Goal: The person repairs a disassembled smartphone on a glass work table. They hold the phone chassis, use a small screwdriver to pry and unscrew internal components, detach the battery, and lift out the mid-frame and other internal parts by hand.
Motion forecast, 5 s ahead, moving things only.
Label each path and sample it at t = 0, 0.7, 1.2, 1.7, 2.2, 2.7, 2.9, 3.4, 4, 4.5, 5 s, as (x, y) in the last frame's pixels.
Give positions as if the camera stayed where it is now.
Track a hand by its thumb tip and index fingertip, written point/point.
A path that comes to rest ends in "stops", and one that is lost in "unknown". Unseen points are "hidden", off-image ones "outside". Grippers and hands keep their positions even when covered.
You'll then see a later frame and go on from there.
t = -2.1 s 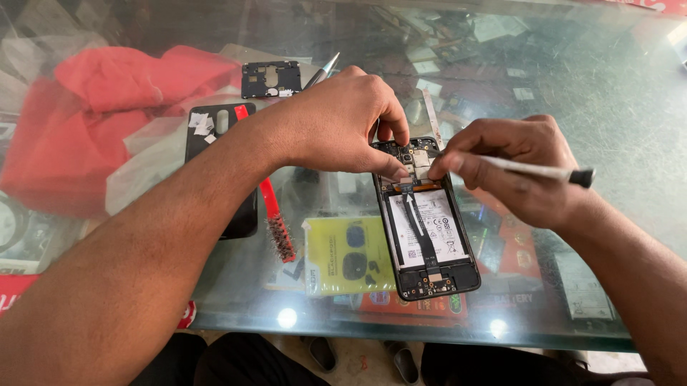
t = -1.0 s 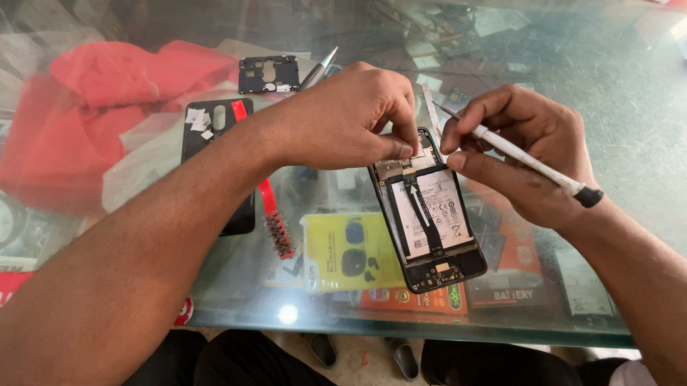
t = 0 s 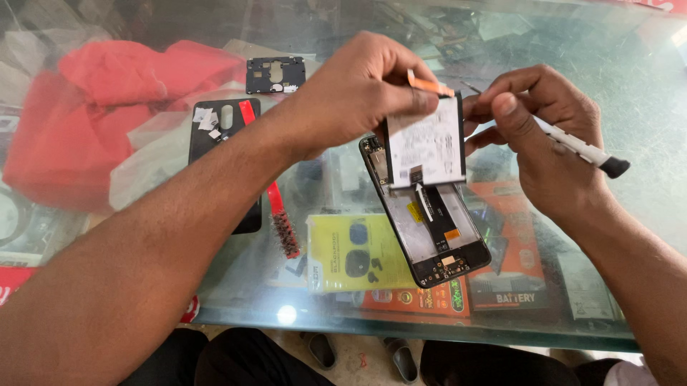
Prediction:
white screwdriver with black cap: (550, 131) (493, 166) (494, 167) (499, 167) (496, 164) (493, 169) (493, 167) (559, 135) (539, 151) stops
white phone battery: (425, 140) (308, 121) (246, 36) (265, 70) (270, 79) stops
left hand: (434, 102)/(440, 102) (314, 98)/(344, 87) outside (277, 36)/(292, 27) (269, 46)/(270, 33) unknown
right hand: (498, 106)/(487, 102) (436, 200)/(430, 158) (436, 200)/(435, 161) (440, 198)/(435, 154) (439, 199)/(436, 154) (437, 201)/(438, 163) (439, 204)/(443, 162) (506, 135)/(476, 139) (485, 169)/(486, 163) (480, 163)/(481, 152) (480, 165)/(481, 154)

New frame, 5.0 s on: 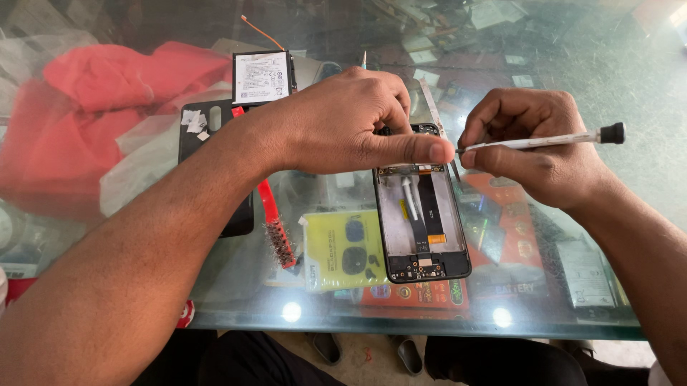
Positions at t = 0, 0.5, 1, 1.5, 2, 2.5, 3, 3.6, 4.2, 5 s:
white screwdriver with black cap: (532, 143) (532, 141) (548, 139) (590, 317) (580, 319) (559, 327) (559, 336) (517, 338) (501, 339) (571, 323)
black flex cable with white arrow: (415, 216) (415, 216) (415, 216) (415, 216) (415, 216) (415, 216) (415, 216) (415, 216) (415, 211) (433, 187)
left hand: (437, 169)/(392, 161) (418, 175)/(404, 152) (399, 182)/(405, 153) (403, 180)/(405, 151) (402, 179)/(407, 148) (402, 181)/(408, 149) (402, 183)/(403, 151) (390, 205)/(403, 147) (395, 208)/(406, 153) (385, 161)/(385, 145)
right hand: (473, 157)/(474, 146) (474, 157)/(473, 145) (492, 149)/(497, 138) (535, 293)/(550, 296) (515, 280)/(520, 280) (500, 282)/(516, 283) (501, 299)/(520, 301) (469, 306)/(482, 303) (463, 310)/(477, 295) (522, 282)/(546, 286)

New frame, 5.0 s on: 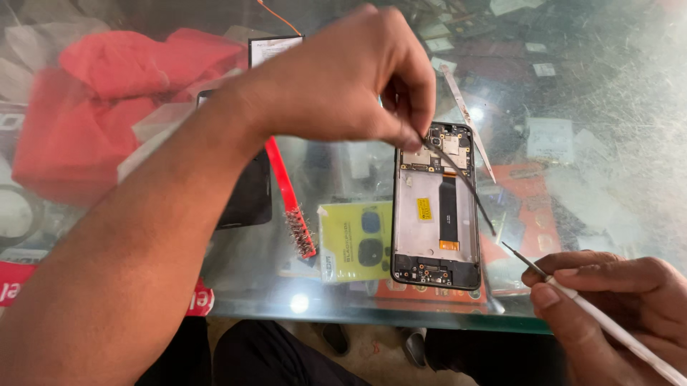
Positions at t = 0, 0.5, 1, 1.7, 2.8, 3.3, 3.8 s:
white screwdriver with black cap: (603, 320) (586, 294) (597, 314) (628, 263) (591, 93) (600, 96) (591, 102)
black flex cable with white arrow: (462, 176) (282, 98) (281, 78) stops
left hand: (409, 148)/(411, 132) (277, 54)/(290, 49) (361, 96)/(372, 66) (399, 174)/(427, 145) (391, 113)/(423, 119) (382, 106)/(414, 121) (424, 185)/(435, 124)
right hand: (550, 276)/(576, 281) (542, 268)/(553, 263) (538, 272)/(551, 264) (584, 253)/(588, 234) (539, 91)/(544, 86) (539, 104)/(543, 103) (539, 111)/(536, 111)

